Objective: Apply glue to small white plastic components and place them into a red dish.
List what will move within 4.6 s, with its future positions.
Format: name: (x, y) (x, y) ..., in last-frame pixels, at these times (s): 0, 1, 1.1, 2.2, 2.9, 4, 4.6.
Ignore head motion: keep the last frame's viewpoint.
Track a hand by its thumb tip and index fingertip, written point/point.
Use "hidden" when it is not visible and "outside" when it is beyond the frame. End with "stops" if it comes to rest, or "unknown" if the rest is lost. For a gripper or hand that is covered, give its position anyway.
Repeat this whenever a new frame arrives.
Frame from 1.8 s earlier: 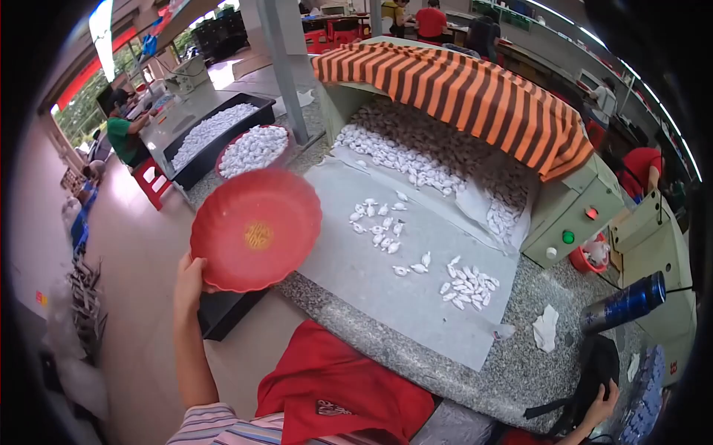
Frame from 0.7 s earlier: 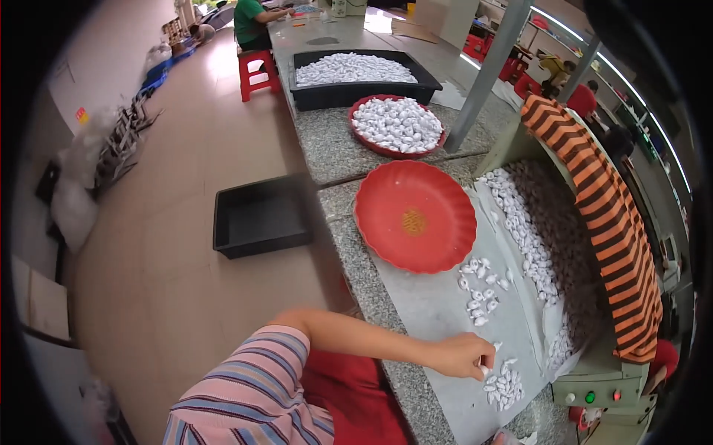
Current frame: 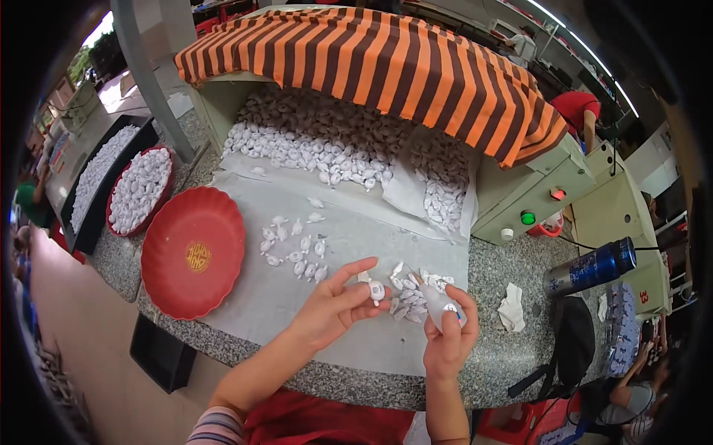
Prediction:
glue bottle: (440, 307) (434, 356) (432, 357) (410, 365) stops
left hand: (363, 287)/(379, 269) (353, 286)/(374, 274) (353, 286)/(374, 274) (361, 296)/(372, 284) (361, 299)/(372, 287) unknown
right hand: (446, 309)/(445, 290) (414, 351)/(439, 324) (411, 351)/(436, 325) (397, 351)/(413, 330) (394, 350)/(411, 332) (399, 350)/(413, 330) (400, 347)/(412, 329)

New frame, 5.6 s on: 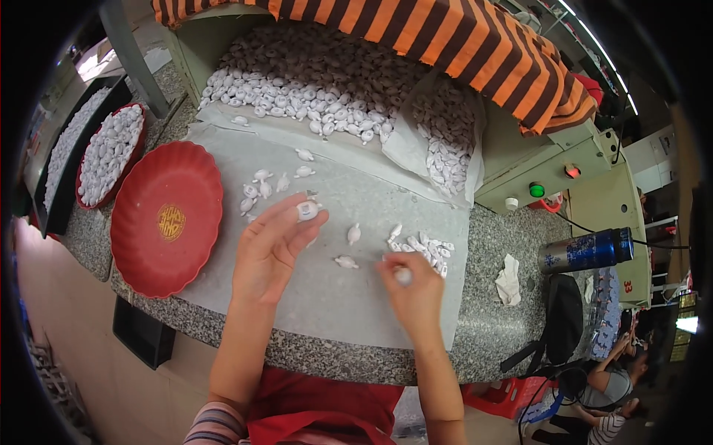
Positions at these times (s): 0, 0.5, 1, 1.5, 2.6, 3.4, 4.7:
glue bottle: (402, 274) (405, 227) (438, 273) (427, 302) (427, 290) (423, 290) (515, 300)
rounded white plastic component: (309, 210) (354, 242) (374, 254) (382, 261) (383, 269) stops
slim white plastic component: hidden hidden (403, 260) (394, 273) stops
left hand: (292, 211)/(304, 195) (347, 240)/(354, 231) (356, 247)/(368, 236) (367, 259)/(379, 247) (376, 268)/(381, 258) (375, 262)/(385, 259) (363, 250)/(388, 264)
right hand: (385, 264)/(393, 257) (395, 237)/(405, 222) (403, 269)/(405, 257) (399, 283)/(408, 272) (396, 278)/(405, 271) (389, 291)/(395, 271) (504, 281)/(505, 280)

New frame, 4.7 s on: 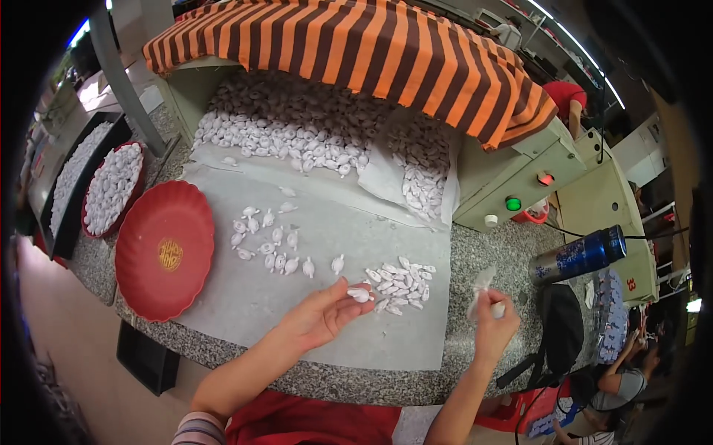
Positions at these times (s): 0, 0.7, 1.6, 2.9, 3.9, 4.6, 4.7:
glue bottle: (498, 310) (386, 331) (474, 313) (474, 301) (400, 342) (394, 343) (394, 343)
crumpled white tissue: (482, 289) (356, 293) (472, 298) (475, 280) stops
rounded white plastic component: (359, 294) (344, 284) (346, 287) (171, 263) stops
rounded white plastic component: (309, 267) (309, 267) (309, 267) (309, 267) (352, 283) stops
slim white plastic component: (365, 297) hidden (354, 291) (178, 266) stops
left hand: (337, 276)/(365, 288) (331, 279)/(345, 266) (322, 281)/(351, 267) (275, 271)/(275, 247) (337, 280)/(354, 269) stops
right hand: (485, 294)/(486, 292) (360, 314)/(368, 305) (466, 309)/(476, 304) (453, 287)/(458, 275) (383, 340)/(401, 318) (379, 338)/(392, 316) (378, 339)/(391, 317)

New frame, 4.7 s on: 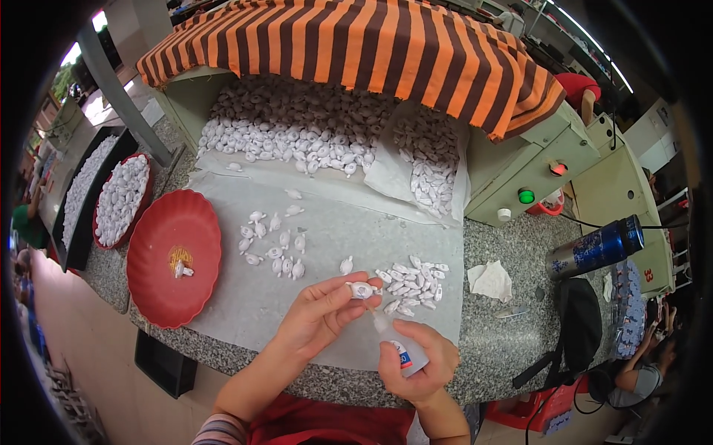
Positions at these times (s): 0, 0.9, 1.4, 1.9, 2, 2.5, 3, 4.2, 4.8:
glue bottle: (403, 349) (403, 350) (404, 350) (406, 350) (406, 349) (404, 350) (402, 351) (438, 324) (376, 289)
rounded white plastic component: (361, 289) (362, 290) (362, 290) (362, 290) (361, 289) hidden hidden (358, 283) (323, 258)
right hand: (387, 344)/(400, 323) (388, 343)/(399, 324) (386, 338)/(403, 320) (391, 340)/(404, 321) (393, 340)/(405, 320) (391, 342)/(400, 325) (388, 342)/(400, 324) (425, 319)/(435, 297) (375, 290)/(384, 280)

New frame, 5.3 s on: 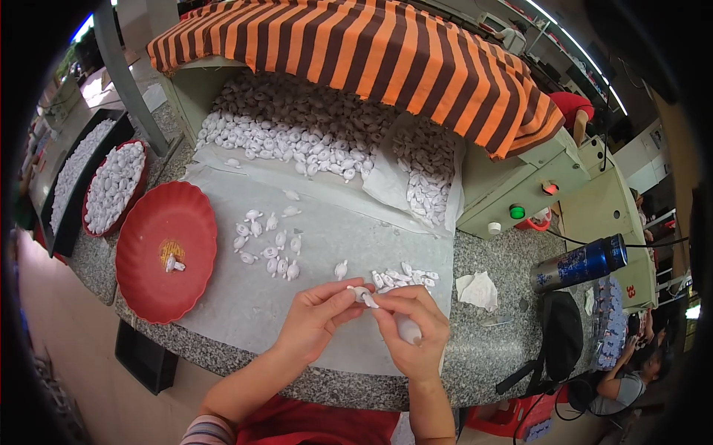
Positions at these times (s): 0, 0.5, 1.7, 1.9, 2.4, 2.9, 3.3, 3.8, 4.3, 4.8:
glue bottle: (409, 330) (385, 349) (391, 335) (408, 323) (400, 331) (415, 317) (417, 318) (403, 325) (379, 324) (410, 301)
rounded white plastic component: (359, 294) (356, 293) (352, 284) (344, 280) (343, 283) (369, 316) (367, 314) (355, 310) (196, 258) (185, 254)
slim white plastic component: (370, 300) (363, 301) (356, 286) (350, 285) (348, 287) (368, 322) (365, 319) (353, 317) (204, 261) (189, 264)
left hand: (347, 291)/(360, 279) (348, 298)/(355, 278) (337, 282)/(360, 278) (323, 272)/(350, 277) (325, 279)/(352, 275) (360, 304)/(375, 312) (356, 305)/(370, 311) (346, 301)/(359, 307) (196, 269)/(195, 252) (345, 269)/(341, 255)
right hand: (380, 309)/(383, 299) (373, 317)/(374, 305) (375, 301)/(375, 290) (390, 294)/(395, 284) (380, 301)/(384, 289) (380, 314)/(378, 298) (381, 314)/(382, 302) (368, 314)/(369, 304) (346, 316)/(350, 296) (384, 300)/(398, 270)

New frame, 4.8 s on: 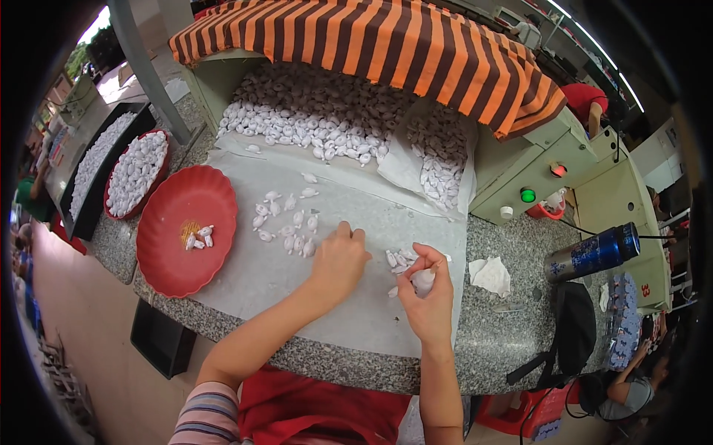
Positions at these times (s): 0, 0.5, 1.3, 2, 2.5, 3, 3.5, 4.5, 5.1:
glue bottle: (423, 280) (420, 289) (414, 324) (408, 326) (410, 326) (408, 328) (407, 328) (420, 259) (427, 279)
rounded white plastic component: (360, 255) (364, 265) (363, 265) (363, 269) (362, 269) (363, 267) (365, 270) (354, 252) (360, 255)
left hand: (362, 250)/(359, 236) (350, 258)/(369, 252) (352, 264)/(367, 246) (348, 265)/(365, 255) (349, 266)/(364, 253) (349, 265)/(362, 253) (350, 267)/(365, 255) (341, 250)/(354, 238) (348, 252)/(358, 242)
right hand: (398, 279)/(412, 250) (409, 298)/(425, 273) (404, 316)/(419, 295) (394, 317)/(407, 299) (396, 315)/(410, 296) (394, 318)/(408, 300) (393, 318)/(407, 300) (404, 263)/(414, 249) (404, 266)/(399, 260)

